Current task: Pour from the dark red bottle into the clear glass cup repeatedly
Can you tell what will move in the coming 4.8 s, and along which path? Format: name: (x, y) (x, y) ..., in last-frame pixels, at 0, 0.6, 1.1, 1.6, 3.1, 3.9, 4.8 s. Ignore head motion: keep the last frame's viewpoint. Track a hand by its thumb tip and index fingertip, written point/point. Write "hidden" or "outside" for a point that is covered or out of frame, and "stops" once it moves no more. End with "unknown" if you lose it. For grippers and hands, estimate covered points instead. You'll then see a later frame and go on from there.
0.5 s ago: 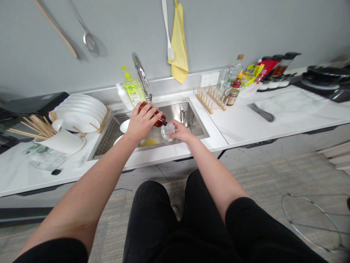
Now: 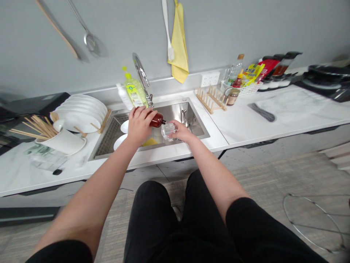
dark red bottle: (154, 119) (140, 143) (143, 152) (143, 153) (151, 157) stops
clear glass cup: (168, 131) (169, 131) (169, 135) (174, 146) stops
small clear lid: hidden hidden (68, 169) (68, 169) (68, 169) (65, 167) (172, 134)
left hand: (152, 124)/(158, 113) (145, 146)/(137, 135) (151, 158)/(146, 140) (150, 159)/(145, 140) (119, 160)/(118, 156) (76, 163)/(70, 166) (172, 133)/(167, 133)
right hand: (167, 137)/(168, 125) (167, 137)/(169, 124) (166, 141)/(171, 127) (172, 155)/(176, 139) (180, 146)/(180, 131) (176, 155)/(176, 138) (177, 155)/(176, 137)

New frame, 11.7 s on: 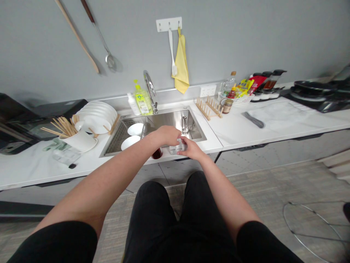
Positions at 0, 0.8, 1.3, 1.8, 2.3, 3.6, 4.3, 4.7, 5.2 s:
dark red bottle: (156, 153) (156, 153) (151, 145) (157, 128) (161, 126) (162, 132) (162, 131) (158, 128) (154, 133)
clear glass cup: (176, 148) (176, 146) (174, 140) (173, 128) (171, 118) (164, 116) (164, 115) (177, 116) (181, 124)
left hand: (177, 143)/(177, 140) (173, 131)/(173, 127) (157, 153)/(147, 138) (162, 135)/(158, 123) (165, 134)/(163, 122) (166, 136)/(163, 126) (166, 136)/(162, 126) (162, 130)/(156, 122) (159, 136)/(152, 127)

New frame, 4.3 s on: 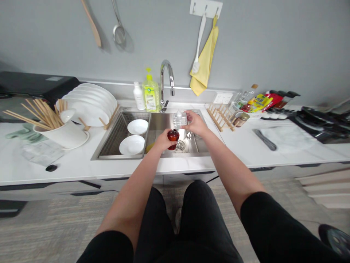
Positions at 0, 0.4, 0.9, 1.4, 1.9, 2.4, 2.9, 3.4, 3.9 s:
dark red bottle: (173, 138) (169, 134) (164, 138) (164, 140) (164, 140) (163, 137) (150, 157) (152, 159) (152, 160)
clear glass cup: (180, 121) (196, 126) (197, 134) (195, 135) (194, 134) (199, 134) (206, 153) (210, 162) (214, 162)
left hand: (176, 143)/(172, 131) (173, 137)/(167, 125) (168, 143)/(162, 131) (169, 144)/(162, 131) (169, 145)/(163, 132) (167, 142)/(158, 129) (153, 163)/(146, 145) (155, 174)/(140, 155) (216, 160)/(211, 147)
right hand: (180, 128)/(183, 115) (193, 133)/(197, 123) (194, 141)/(199, 132) (193, 141)/(197, 132) (192, 141)/(195, 130) (196, 140)/(201, 130) (203, 160)/(206, 145) (207, 169)/(209, 154) (207, 169)/(209, 153)

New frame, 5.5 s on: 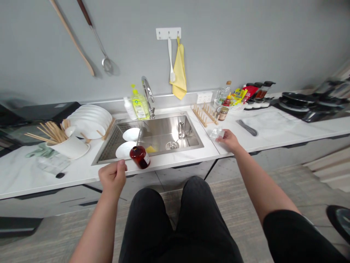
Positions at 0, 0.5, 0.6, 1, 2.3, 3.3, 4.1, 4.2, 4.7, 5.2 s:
dark red bottle: (140, 157) (140, 157) (140, 157) (140, 157) (140, 156) (156, 151) (158, 150) (158, 150) (161, 151) (205, 118)
black bottle cap: (60, 175) (60, 175) (60, 175) (58, 176) (129, 147) (148, 143) (150, 142) (150, 143) (152, 143) (209, 109)
left hand: (123, 161)/(125, 171) (117, 164)/(113, 161) (115, 163)/(113, 161) (73, 173)/(59, 177) (129, 148)/(128, 145) (151, 140)/(144, 145) (148, 142)/(153, 137) (150, 142)/(151, 139) (154, 144)/(156, 142) (143, 151)/(144, 151)

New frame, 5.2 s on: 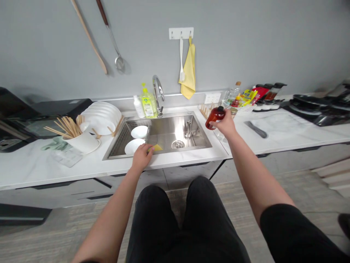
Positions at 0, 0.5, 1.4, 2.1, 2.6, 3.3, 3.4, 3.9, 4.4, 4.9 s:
dark red bottle: (215, 118) (213, 124) stops
clear glass cup: (220, 135) (220, 135) (220, 135) (220, 135) (224, 133) (181, 150) (175, 152) (162, 154) stops
black bottle cap: (221, 109) (216, 116) stops
left hand: (153, 148)/(154, 148) (154, 149)/(154, 149) (150, 149)/(147, 158) (150, 149)/(145, 159) (150, 148)/(145, 159) (146, 147)/(143, 157) (146, 147)/(144, 157) (151, 151)/(151, 148) (161, 151)/(160, 148) (161, 151)/(160, 149)
right hand: (209, 123)/(221, 110) (210, 128)/(219, 119) (200, 144)/(207, 149) (225, 135)/(231, 135) (221, 138)/(230, 132) (180, 159)/(183, 145) (174, 161)/(176, 147) (162, 163)/(164, 149) (159, 163)/(161, 148) (159, 163)/(162, 148)

